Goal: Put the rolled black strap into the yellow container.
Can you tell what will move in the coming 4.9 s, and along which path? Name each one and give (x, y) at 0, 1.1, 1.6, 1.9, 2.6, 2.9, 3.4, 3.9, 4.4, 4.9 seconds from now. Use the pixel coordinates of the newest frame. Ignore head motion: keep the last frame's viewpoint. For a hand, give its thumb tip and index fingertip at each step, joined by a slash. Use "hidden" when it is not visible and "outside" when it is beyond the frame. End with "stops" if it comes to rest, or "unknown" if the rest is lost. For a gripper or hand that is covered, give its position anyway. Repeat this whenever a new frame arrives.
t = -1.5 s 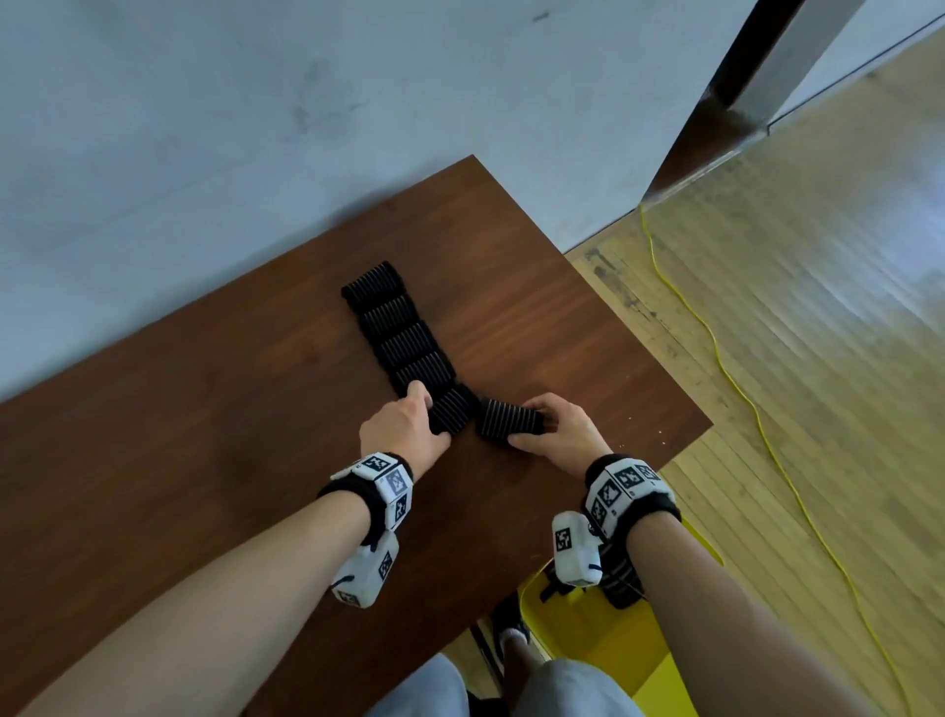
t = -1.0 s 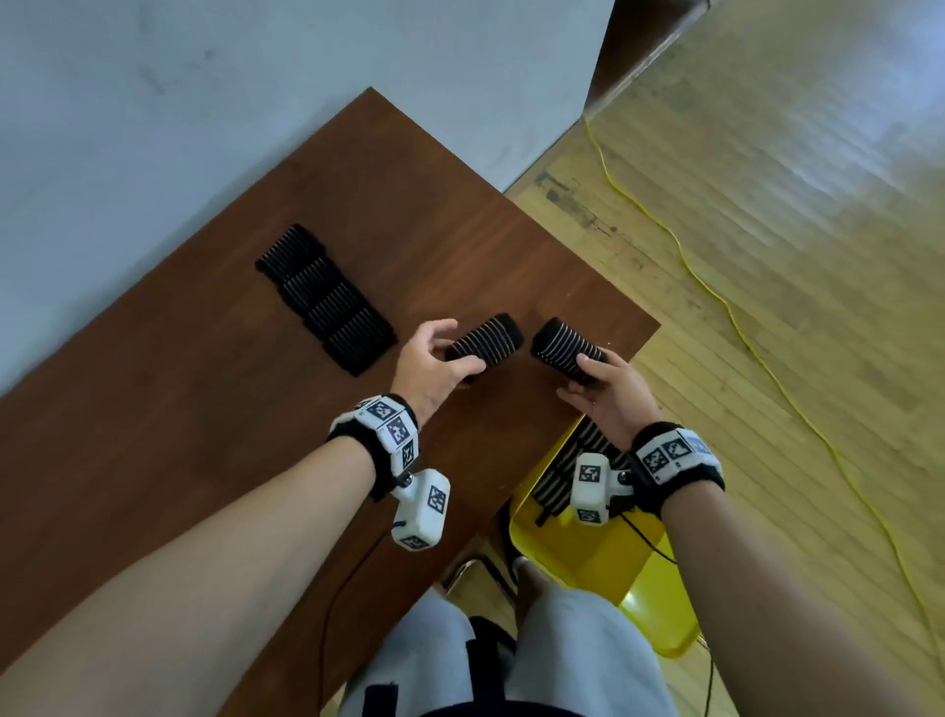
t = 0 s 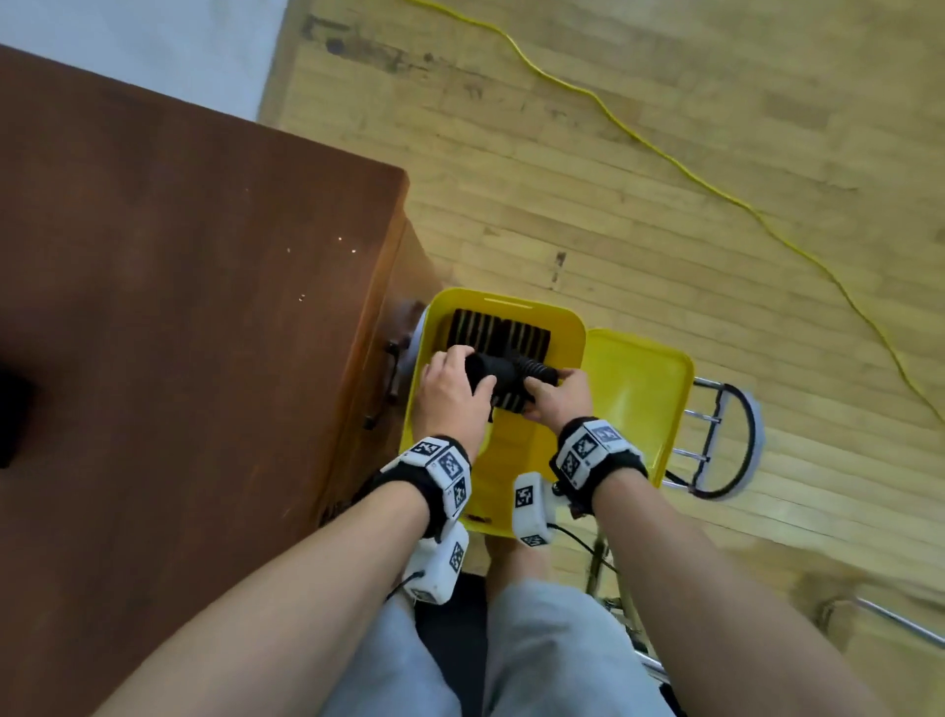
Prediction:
rolled black striped strap: (490, 371) (471, 354) hidden hidden hidden hidden hidden hidden hidden (469, 358)
rolled black striped strap: (12, 417) (12, 417) (12, 417) (12, 417) outside (24, 402) (72, 427) (322, 287) (526, 355) (498, 425)
rolled black striped strap: outside outside outside outside outside outside outside (74, 284) (432, 340) (459, 395)
left hand: (492, 372)/(473, 350) (457, 358)/(444, 339) (497, 340)/(484, 315) (401, 302)/(407, 250) outside outside outside (36, 312)/outside (424, 357)/(415, 303) (443, 409)/(444, 378)
right hand: (521, 382)/(547, 382) (529, 378)/(542, 360) (506, 352)/(517, 338) (426, 277)/(413, 262) outside outside (34, 468)/(24, 414) (309, 321)/(317, 301) (517, 373)/(525, 365) (498, 434)/(502, 434)

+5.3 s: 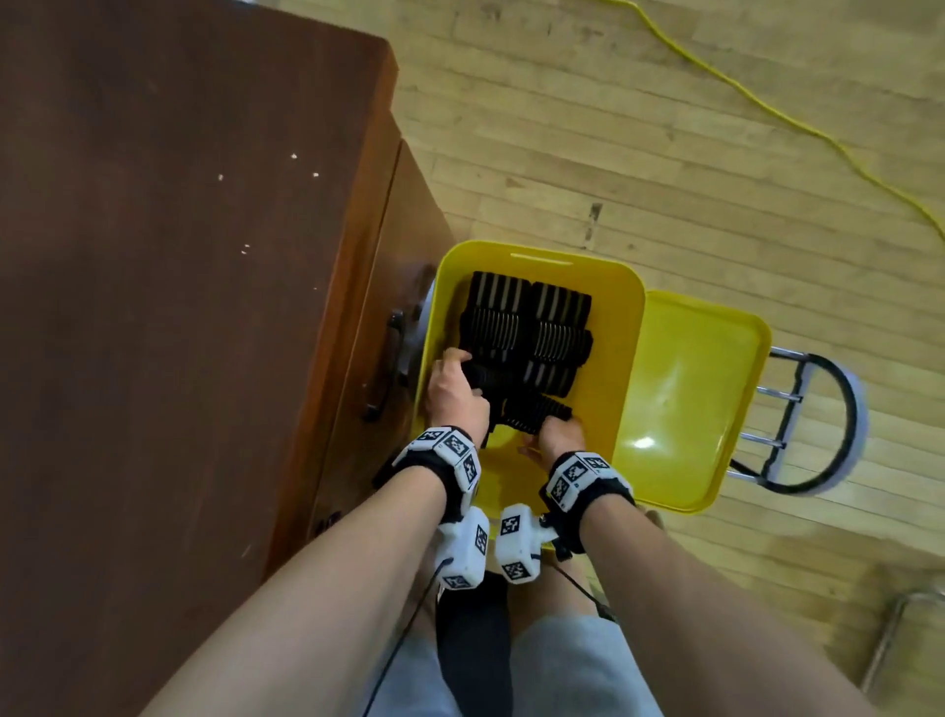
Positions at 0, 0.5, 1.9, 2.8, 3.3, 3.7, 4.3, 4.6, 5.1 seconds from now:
rolled black striped strap: hidden hidden hidden outside outside outside (576, 295) (558, 374) (561, 400)
rolled black striped strap: outside outside outside outside outside outside (436, 291) (501, 396) (519, 447)
left hand: (469, 396)/(469, 361) (460, 390)/(454, 361) outside outside outside outside (443, 338)/(400, 255) (498, 416)/(477, 376) (510, 455)/(494, 422)
right hand: (552, 426)/(552, 419) (539, 420)/(542, 410) outside outside outside (27, 306)/(44, 240) (558, 328)/(574, 289) (557, 391)/(570, 360) (557, 415)/(564, 401)

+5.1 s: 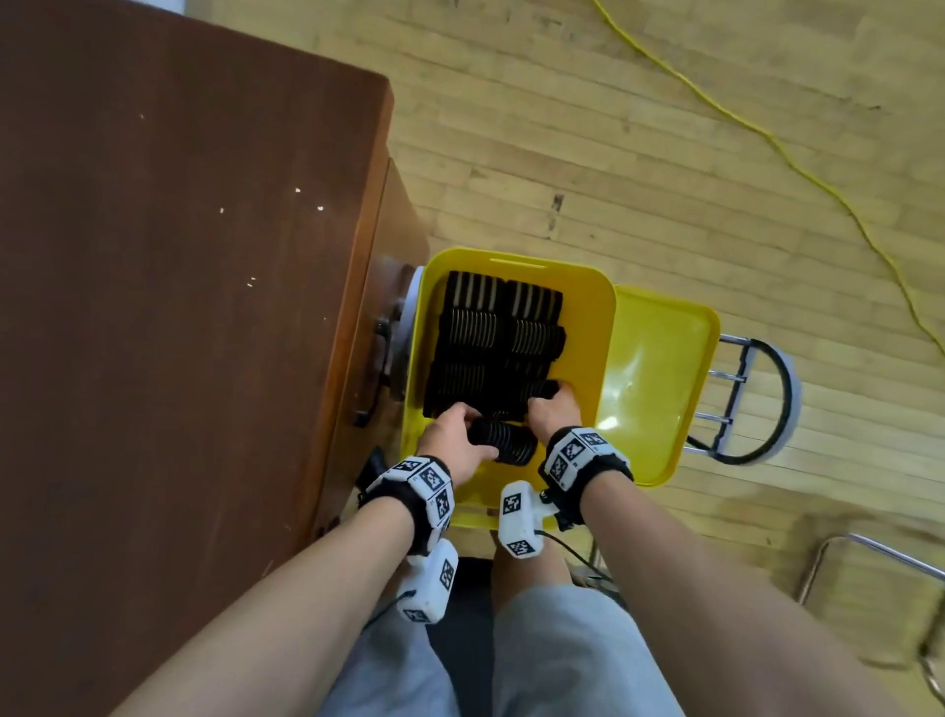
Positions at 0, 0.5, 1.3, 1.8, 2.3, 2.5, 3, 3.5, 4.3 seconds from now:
rolled black striped strap: (502, 441) (496, 441) (497, 437) (493, 433) (498, 431) (525, 434) hidden hidden hidden
yellow container lid: (654, 384) (654, 384) (654, 384) (654, 384) (654, 384) (654, 384) (654, 384) (625, 382) (625, 368)
left hand: (494, 449)/(477, 417) (490, 448)/(467, 424) (492, 450)/(477, 435) (476, 432)/(470, 435) (479, 428)/(484, 436) (521, 392)/(532, 410) (649, 336)/(657, 325) (636, 353)/(632, 335) (604, 348)/(619, 330)
right hand: (535, 408)/(539, 393) (532, 403)/(541, 392) (507, 432)/(516, 441) (511, 431)/(507, 440) (509, 416)/(516, 426) (528, 393)/(529, 405) (684, 386)/(690, 383) (658, 404)/(698, 411) (596, 422)/(599, 382)

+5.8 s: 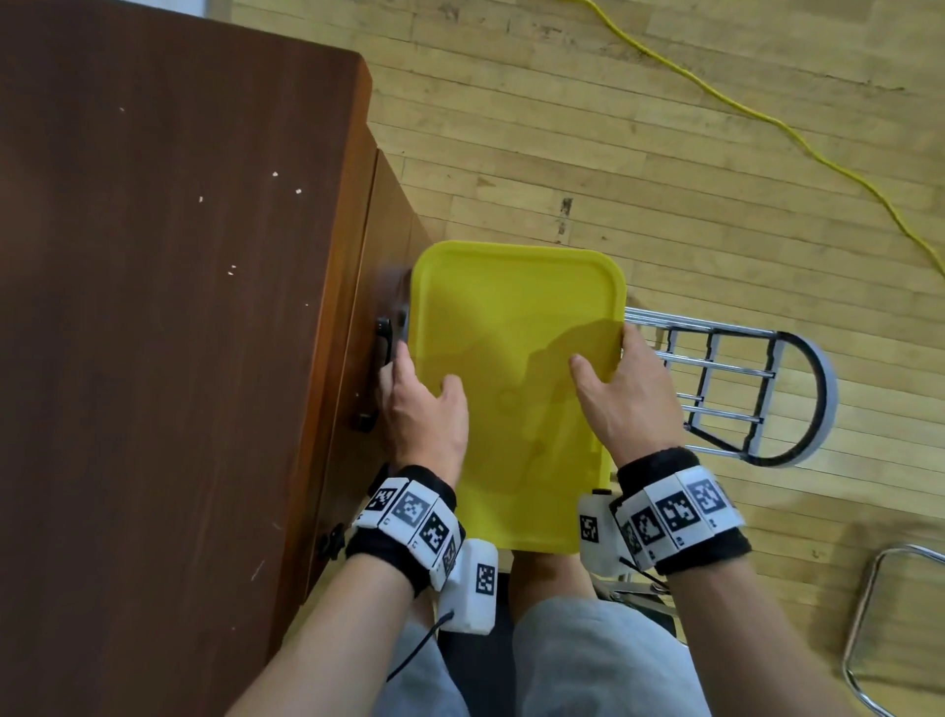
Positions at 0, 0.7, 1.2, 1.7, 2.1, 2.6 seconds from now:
left hand: (441, 375)/(394, 337) (458, 388)/(402, 336) (481, 375)/(422, 320) (477, 439)/(418, 371) (471, 452)/(420, 367) (476, 426)/(443, 369)
right hand: (575, 349)/(611, 325) (614, 351)/(615, 330) (554, 332)/(598, 272) (556, 420)/(607, 338) (493, 341)/(521, 256) (530, 415)/(536, 318)

